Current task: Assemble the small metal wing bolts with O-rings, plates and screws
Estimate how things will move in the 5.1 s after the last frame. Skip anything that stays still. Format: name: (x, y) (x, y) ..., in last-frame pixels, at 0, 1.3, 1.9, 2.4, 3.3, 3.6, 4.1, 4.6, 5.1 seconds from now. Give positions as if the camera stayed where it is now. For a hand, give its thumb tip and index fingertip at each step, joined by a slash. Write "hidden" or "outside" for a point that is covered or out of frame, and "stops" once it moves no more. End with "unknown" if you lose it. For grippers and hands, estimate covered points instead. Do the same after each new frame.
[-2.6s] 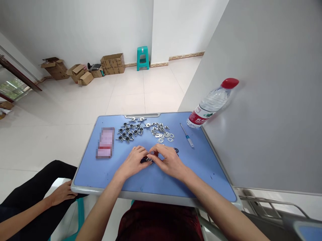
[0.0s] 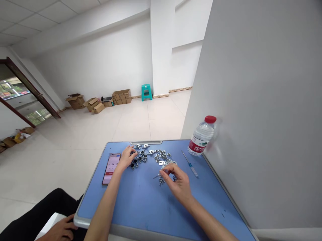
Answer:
wing bolt body with black centre: hidden hidden (142, 169) (144, 182) (148, 187) stops
left hand: (136, 153)/(137, 154) (131, 150)/(132, 149) (140, 172)/(144, 169) (143, 186)/(146, 178) (148, 189)/(151, 186) (148, 189)/(152, 187) (148, 189)/(149, 189) stops
right hand: (161, 170)/(165, 175) (163, 170)/(164, 175) (164, 169)/(166, 172) (165, 168)/(166, 172) (173, 156)/(175, 161) (175, 155)/(176, 160) (171, 167)/(169, 168) (171, 170)/(165, 165) (176, 167)/(173, 168)

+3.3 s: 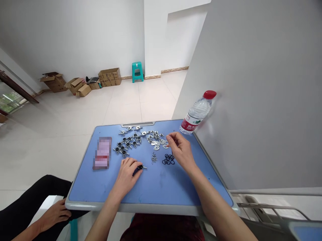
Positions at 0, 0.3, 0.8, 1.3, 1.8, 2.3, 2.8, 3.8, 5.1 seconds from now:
silver wing piece with pin: hidden hidden hidden hidden hidden hidden (162, 139) (143, 167) (144, 168)
right hand: (167, 136)/(168, 141) (168, 135)/(169, 140) (163, 147)/(161, 148) (162, 150)/(157, 146) (167, 147)/(164, 148) (166, 148)/(163, 146) (162, 139)/(162, 137) (149, 167)/(151, 171) (155, 159)/(152, 162)

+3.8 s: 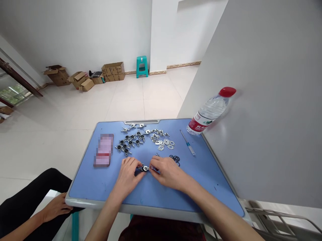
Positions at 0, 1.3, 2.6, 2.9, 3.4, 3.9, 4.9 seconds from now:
black rubber O-ring: hidden hidden hidden hidden hidden (173, 152) (146, 169)
right hand: (152, 168)/(154, 173) (159, 160)/(155, 162) (176, 154)/(175, 158) (176, 153)/(177, 159) (178, 153)/(177, 158) (176, 155)/(177, 159) (149, 169)/(149, 172)

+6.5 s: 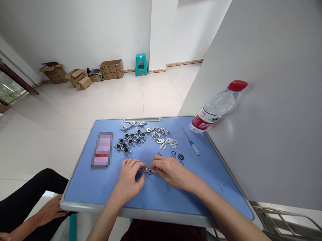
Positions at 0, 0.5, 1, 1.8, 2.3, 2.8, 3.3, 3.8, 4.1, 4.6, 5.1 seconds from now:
right hand: (157, 169)/(153, 174) (152, 167)/(148, 168) (158, 161)/(154, 163) (158, 167)/(151, 170) (158, 171)/(147, 172) (159, 171)/(147, 170) (160, 168)/(153, 172) (159, 170)/(149, 171) (161, 171)/(149, 172) (160, 172)/(154, 176) (160, 173)/(154, 178)

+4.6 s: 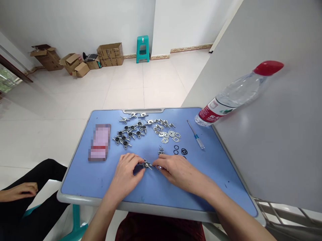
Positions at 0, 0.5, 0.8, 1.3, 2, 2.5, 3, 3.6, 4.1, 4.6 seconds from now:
silver oval ring plate: hidden hidden hidden hidden (166, 134) (166, 134) (165, 135) (144, 159) (145, 161) (149, 159)
left hand: (141, 167)/(145, 166) (144, 168)/(146, 165) (144, 167)/(146, 166) (137, 168)/(145, 164) (131, 160)/(137, 160) (131, 159)/(136, 159) (130, 159)/(135, 158) (142, 164)/(144, 167) (141, 164)/(143, 170) (141, 164)/(145, 162)
right hand: (161, 166)/(155, 170) (161, 168)/(155, 172) (166, 155)/(158, 156) (174, 139)/(169, 140) (167, 136)/(164, 132) (167, 136)/(167, 134) (167, 136)/(167, 139) (146, 161)/(140, 162) (148, 160)/(145, 163) (152, 162)/(151, 165)

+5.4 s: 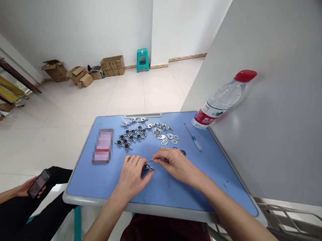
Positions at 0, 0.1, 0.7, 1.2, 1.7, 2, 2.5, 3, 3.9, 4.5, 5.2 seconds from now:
silver oval ring plate: (151, 160) (152, 160) (153, 170) (152, 170) (151, 170) (150, 172) (151, 172) (151, 172) (148, 168) (150, 167) (151, 168)
left hand: (150, 169)/(148, 166) (150, 169)/(149, 166) (143, 170)/(146, 169) (142, 169)/(146, 168) (141, 170)/(147, 168) (140, 170)/(147, 169) (142, 169)/(150, 167) (144, 167)/(148, 168) (145, 169)/(148, 168) (150, 169)/(150, 166) (148, 167)/(150, 166)
right hand: (156, 159)/(151, 163) (156, 159)/(152, 163) (161, 168)/(155, 175) (159, 170)/(153, 177) (158, 167)/(152, 172) (155, 170)/(152, 174) (156, 171)/(153, 176) (156, 171)/(153, 176) (152, 164)/(149, 167) (159, 167)/(156, 167) (160, 169)/(158, 172)

